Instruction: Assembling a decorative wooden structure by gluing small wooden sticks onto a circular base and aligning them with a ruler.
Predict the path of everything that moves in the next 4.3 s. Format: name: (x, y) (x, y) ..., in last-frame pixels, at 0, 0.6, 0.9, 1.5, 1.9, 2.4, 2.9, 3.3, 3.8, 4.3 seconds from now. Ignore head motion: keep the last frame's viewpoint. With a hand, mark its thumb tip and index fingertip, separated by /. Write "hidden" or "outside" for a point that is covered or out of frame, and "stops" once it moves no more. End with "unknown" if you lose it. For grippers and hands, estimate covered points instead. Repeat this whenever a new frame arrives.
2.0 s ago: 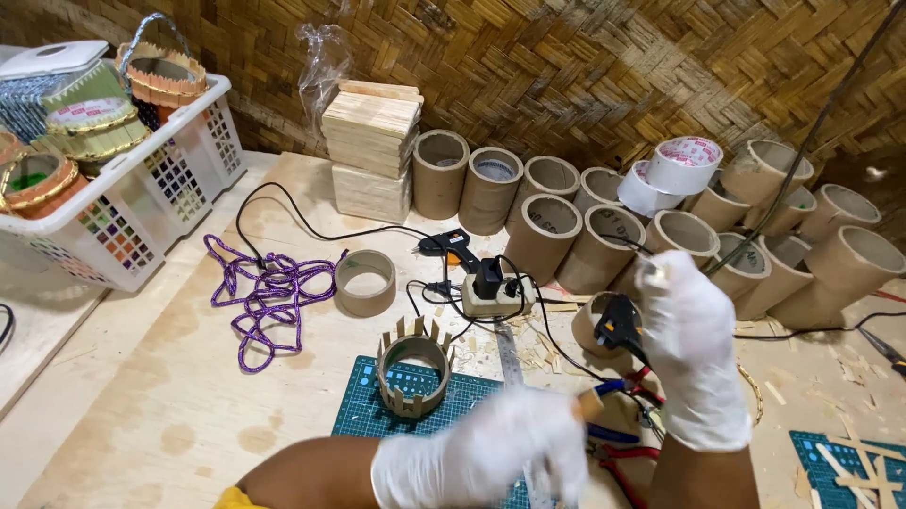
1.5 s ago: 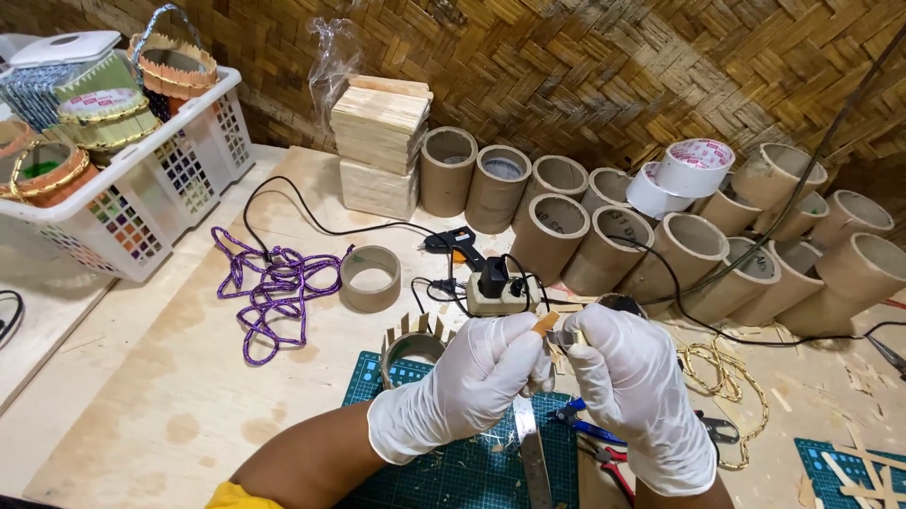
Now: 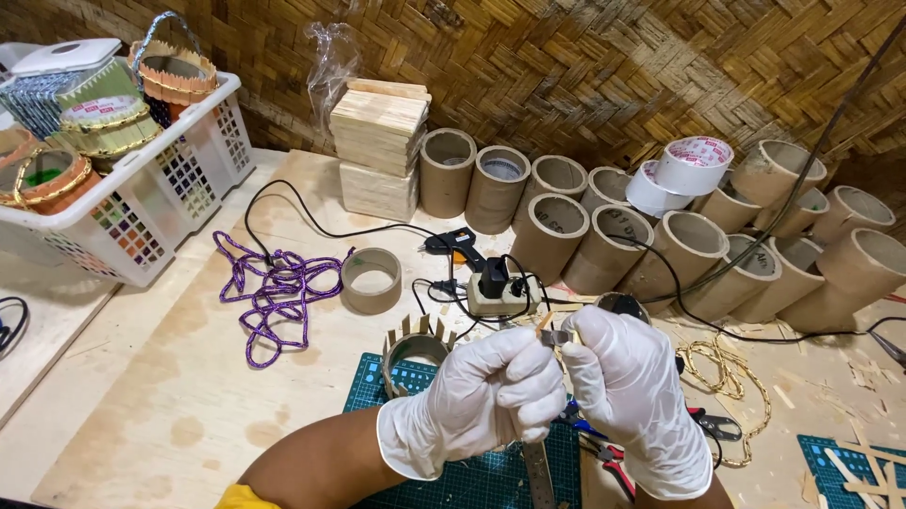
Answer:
small orange wooden stick: (544, 322) (528, 307) (546, 321) (562, 355) (538, 305) (550, 327) (556, 397) (530, 317) (527, 322) (533, 306)
small craft knife: (559, 336) (578, 349) (570, 342) (602, 299) (567, 323) (568, 336) (631, 252) (564, 335) (554, 346) (554, 342)
left hand: (529, 326)/(509, 373) (521, 317)/(511, 369) (538, 333)/(529, 379) (555, 379)/(542, 440) (535, 325)/(525, 357) (546, 343)/(521, 388) (549, 403)/(509, 436) (532, 325)/(533, 332) (525, 323)/(510, 329) (523, 307)/(500, 324)
right hand: (577, 338)/(573, 344) (592, 345)/(576, 360) (585, 345)/(569, 350) (604, 297)/(596, 302) (579, 333)/(563, 309) (568, 342)/(568, 335) (634, 263)/(632, 269) (571, 330)/(543, 337) (564, 356)/(549, 365) (564, 363)/(569, 346)

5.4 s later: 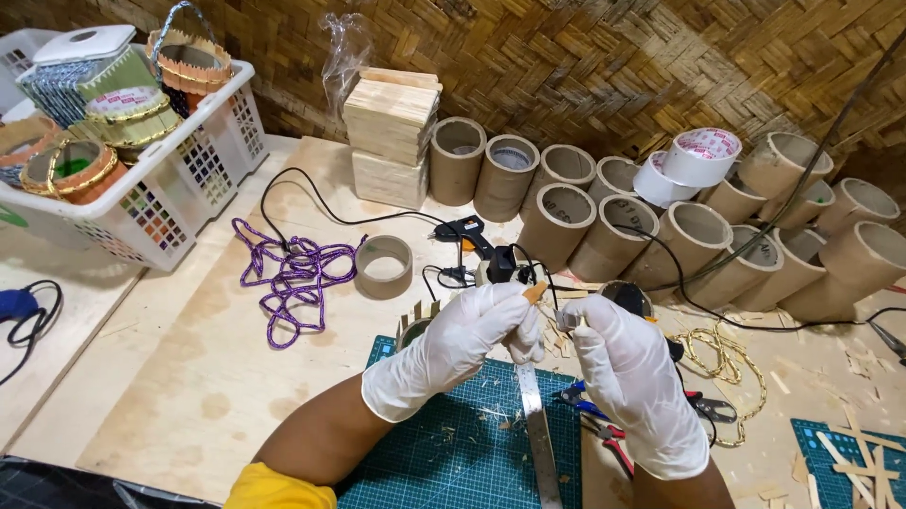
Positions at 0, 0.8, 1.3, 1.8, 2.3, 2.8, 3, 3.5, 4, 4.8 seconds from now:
small orange wooden stick: (535, 293) (550, 306) (541, 302) (545, 311) hidden hidden hidden (526, 282) (551, 306) (548, 306)
small craft knife: (569, 320) (572, 309) (601, 295) (564, 323) (560, 313) (560, 293) (563, 294) (620, 281) (567, 319) (561, 323)
left hand: (527, 299)/(525, 340) (543, 311)/(525, 355) (537, 315)/(536, 356) (541, 313)/(530, 311) (540, 304)/(521, 311) (529, 293)/(512, 303) (530, 296)/(515, 303) (516, 297)/(523, 328) (541, 309)/(539, 355) (536, 312)/(520, 357)
right hand: (583, 326)/(560, 317) (576, 318)/(568, 293) (617, 290)/(592, 319) (573, 332)/(562, 339) (574, 322)/(574, 326) (568, 303)/(563, 275) (570, 304)/(564, 275) (634, 282)/(611, 298) (575, 320)/(555, 318) (572, 330)/(558, 324)

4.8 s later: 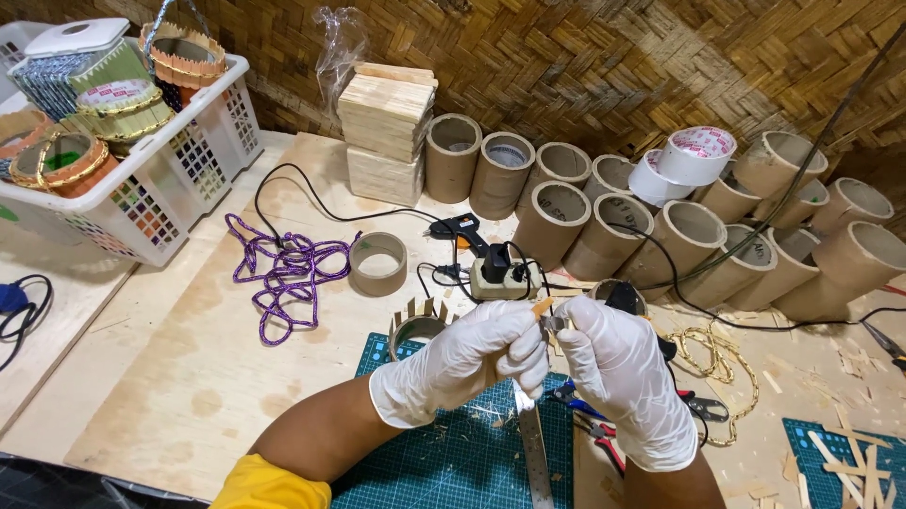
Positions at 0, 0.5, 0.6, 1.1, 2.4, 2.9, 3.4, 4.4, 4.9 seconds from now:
small orange wooden stick: (542, 307) (540, 299) (539, 296) (535, 302) (545, 325) (549, 346) (550, 329) (586, 345) (567, 326)
small craft knife: (555, 324) (562, 302) (563, 298) (637, 276) (563, 333) (594, 300) (570, 340) (658, 250) (665, 264)
left hand: (530, 312)/(514, 358) (534, 306)/(517, 346) (533, 302)/(519, 338) (532, 312)/(518, 357) (536, 334)/(526, 378) (550, 358)/(536, 404) (538, 333)/(529, 380) (574, 357)/(548, 389) unknown
right hand: (566, 331)/(553, 325) (567, 309)/(571, 313) (564, 304)/(568, 304) (658, 270)/(629, 281) (563, 339)/(561, 337) (605, 293)/(588, 303) (578, 345)/(569, 344) (667, 255)/(663, 288) (680, 264)/(676, 313)

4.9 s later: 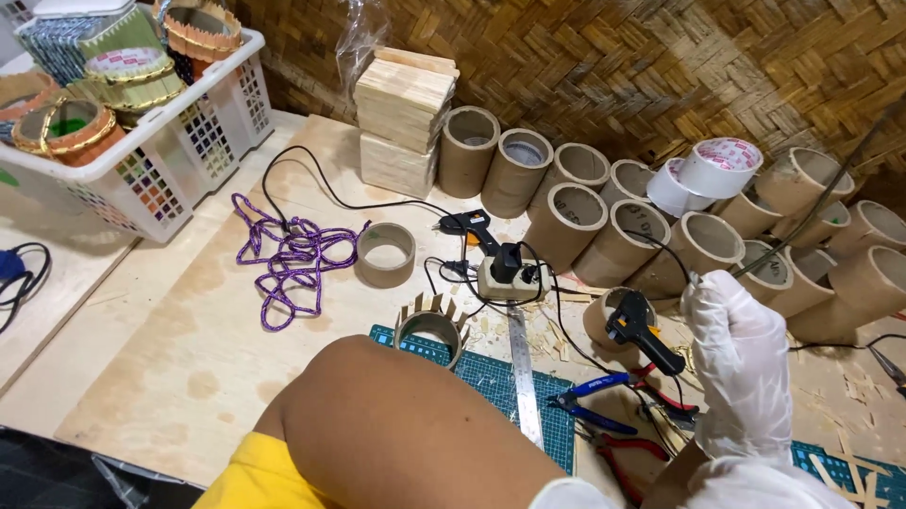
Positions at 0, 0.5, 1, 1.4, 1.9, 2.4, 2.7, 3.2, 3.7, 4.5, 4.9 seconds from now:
small orange wooden stick: (588, 340) (570, 319) (552, 298) (559, 301) (553, 305) (544, 296) (544, 292) (541, 298) (550, 313) stops
small craft knife: (692, 280) (703, 288) (573, 326) (568, 318) (563, 315) (564, 303) (564, 297) (586, 318) (562, 324) (567, 313) (579, 315)
right hand: (709, 281)/(700, 332) (714, 294)/(688, 319) (582, 342)/(569, 290) (576, 335)/(564, 296) (575, 335)/(565, 307) (575, 320)/(569, 303) (571, 313)/(568, 282) (602, 321)/(578, 323) (574, 336)/(568, 344) (575, 328)/(588, 337) (601, 330)/(602, 340)

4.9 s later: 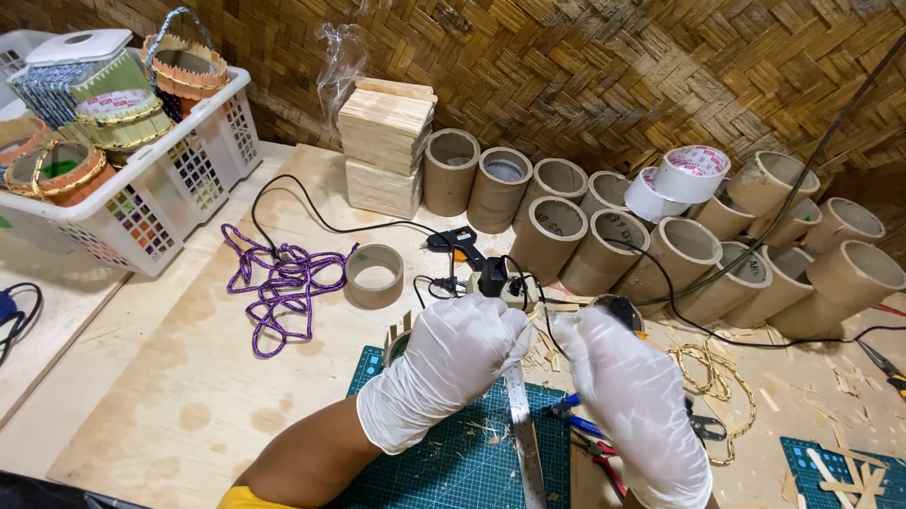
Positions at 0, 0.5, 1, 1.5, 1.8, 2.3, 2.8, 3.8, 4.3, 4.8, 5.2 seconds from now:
small orange wooden stick: (533, 317) (535, 323) (544, 341) (545, 340) (543, 339) (544, 341) (532, 330) (541, 343) (550, 359) (464, 290) (484, 314)
small craft knife: (565, 321) (563, 338) (558, 354) (559, 356) (556, 354) (557, 350) (615, 315) (556, 355) (586, 318) (658, 367) (616, 385)
left hand: (526, 320)/(500, 340) (529, 334)/(529, 376) (532, 342)/(515, 390) (536, 344)/(510, 389) (531, 341)/(508, 389) (534, 347)/(509, 395) (522, 355)/(505, 388) (536, 351)/(517, 395) (544, 368)/(516, 413) (461, 301)/(464, 341) (476, 319)/(464, 349)
right hand: (587, 334)/(589, 344) (575, 340)/(557, 343) (569, 355)/(558, 360) (571, 359)/(567, 366) (572, 359)/(574, 376) (568, 357)/(570, 353) (629, 310)/(606, 331) (570, 357)/(561, 364) (604, 313)/(588, 316) (676, 370)/(657, 363) (628, 374)/(609, 365)

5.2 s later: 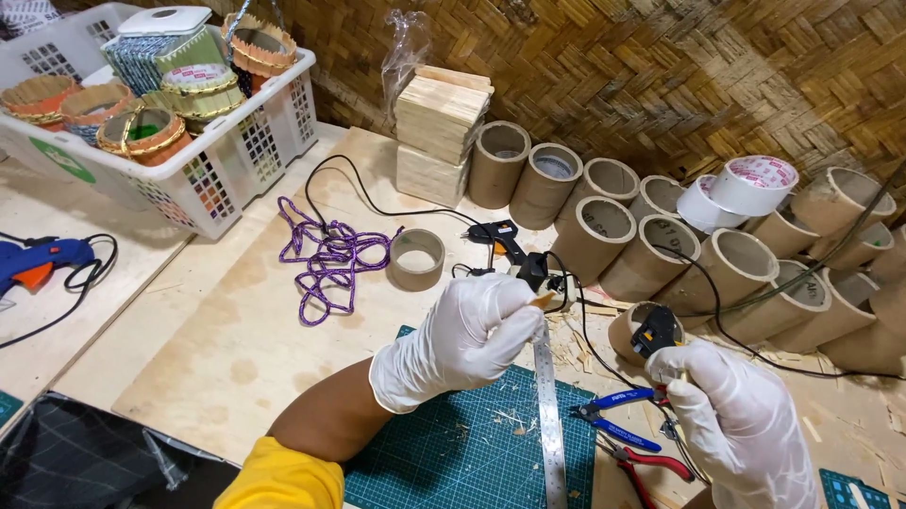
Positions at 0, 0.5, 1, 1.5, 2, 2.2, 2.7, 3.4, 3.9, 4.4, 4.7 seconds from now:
small orange wooden stick: (542, 301) (561, 330) (562, 346) (564, 322) (557, 324) (558, 326) (567, 331) (575, 329) (574, 335) (580, 346) (580, 350)
small craft knife: (664, 389) (668, 387) (682, 366) (603, 351) (573, 344) (569, 343) (574, 347) (586, 348) (587, 354) (595, 359) (593, 360)
left hand: (534, 305)/(518, 333) (552, 332)/(527, 363) (552, 346)/(516, 367) (559, 327)/(550, 327) (556, 329)/(528, 330) (558, 332)/(530, 328) (551, 323)/(538, 348) (564, 325)/(548, 362) (564, 332)/(550, 370) (569, 341)/(552, 385) (570, 347)/(556, 387)
right hand: (679, 380)/(658, 369) (681, 380)/(659, 367) (678, 365)/(674, 360) (618, 362)/(589, 327) (584, 357)/(569, 307) (580, 356)/(570, 306) (588, 360)/(563, 314) (595, 363)/(586, 302) (593, 367)/(587, 305) (601, 369)/(576, 348) (602, 367)/(601, 382)

